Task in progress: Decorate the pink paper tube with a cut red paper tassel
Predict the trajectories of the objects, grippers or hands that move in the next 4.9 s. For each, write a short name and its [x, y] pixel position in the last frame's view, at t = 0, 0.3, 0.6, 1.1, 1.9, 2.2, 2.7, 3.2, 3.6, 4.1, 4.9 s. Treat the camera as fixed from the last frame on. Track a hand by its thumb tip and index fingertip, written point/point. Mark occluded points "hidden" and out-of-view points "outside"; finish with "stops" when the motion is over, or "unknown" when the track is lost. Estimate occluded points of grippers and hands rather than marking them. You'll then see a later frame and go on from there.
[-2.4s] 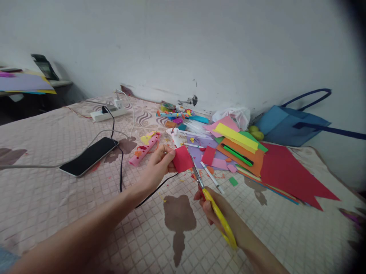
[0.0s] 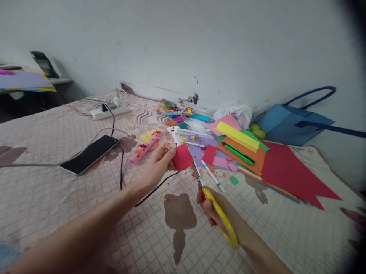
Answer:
right hand: [203, 198]/[200, 205] [197, 199]/[202, 206] [202, 198]/[194, 203] [203, 199]/[194, 200] [199, 197]/[198, 203] [194, 198]/[202, 205] [202, 199]/[195, 202] [200, 198]/[194, 201] [198, 197]/[195, 200] [197, 197]/[196, 201] [193, 198]/[202, 205]

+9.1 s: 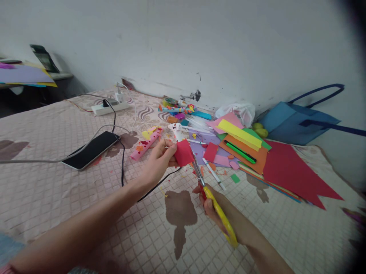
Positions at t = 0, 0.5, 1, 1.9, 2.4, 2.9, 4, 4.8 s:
right hand: [202, 196]/[194, 195] [198, 196]/[195, 197] [199, 195]/[198, 200] [202, 196]/[194, 199] [199, 196]/[195, 200] [198, 195]/[199, 201] [198, 195]/[196, 200] [196, 194]/[200, 202]

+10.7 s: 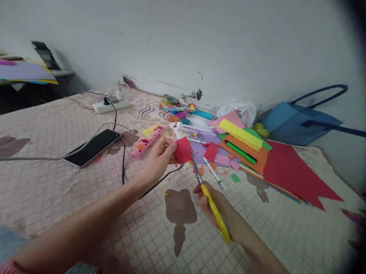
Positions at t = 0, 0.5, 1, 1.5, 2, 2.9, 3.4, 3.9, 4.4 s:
yellow and red handled scissors: [204, 186] [203, 186] [204, 186] [203, 187] [203, 186] [216, 193] [221, 179] [222, 174] [211, 185]
right hand: [196, 193]/[197, 198] [194, 193]/[200, 201] [199, 193]/[195, 198] [197, 193]/[196, 197] [194, 193]/[199, 200] [224, 201]/[208, 207] [235, 182]/[206, 186] [234, 176]/[208, 186] [207, 194]/[203, 196]

